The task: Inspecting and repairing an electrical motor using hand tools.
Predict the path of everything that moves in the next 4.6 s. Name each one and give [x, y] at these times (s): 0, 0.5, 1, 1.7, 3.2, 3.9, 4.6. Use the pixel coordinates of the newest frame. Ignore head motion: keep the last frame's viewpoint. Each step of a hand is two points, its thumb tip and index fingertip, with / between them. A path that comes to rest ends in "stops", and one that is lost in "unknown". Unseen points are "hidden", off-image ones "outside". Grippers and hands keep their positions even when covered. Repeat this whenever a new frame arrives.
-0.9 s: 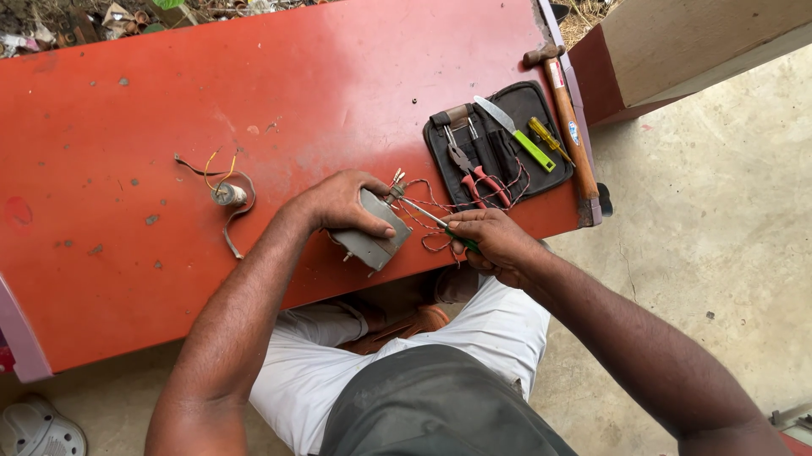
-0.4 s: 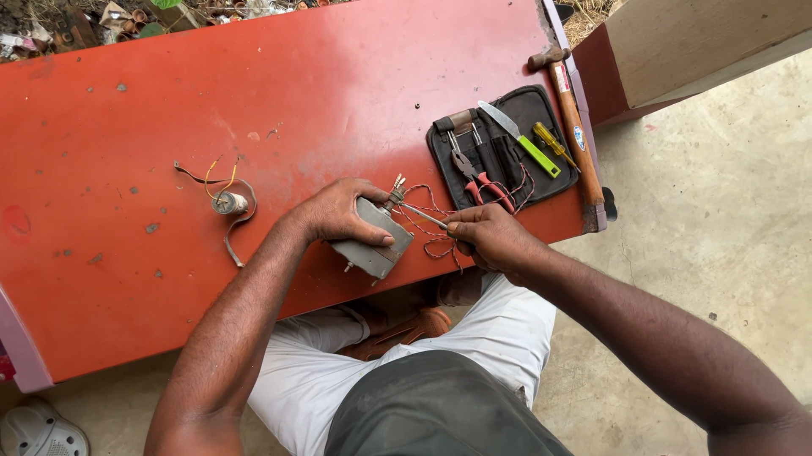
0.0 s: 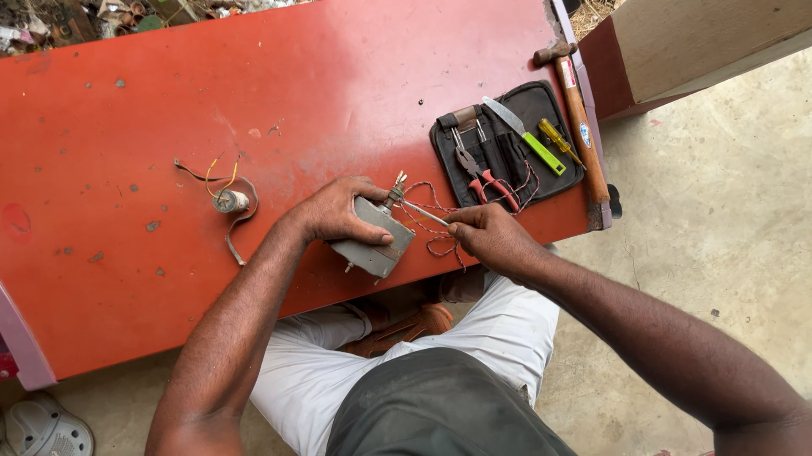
left hand: [383, 245]/[386, 205] [385, 244]/[391, 208] [380, 246]/[387, 207] [378, 243]/[386, 204] [379, 245]/[387, 203] [377, 243]/[385, 201] [378, 243]/[384, 186]
right hand: [451, 228]/[446, 225] [454, 239]/[449, 221] [458, 252]/[447, 225] [457, 247]/[457, 231] [456, 246]/[461, 231] [455, 245]/[457, 234] [434, 233]/[436, 229]

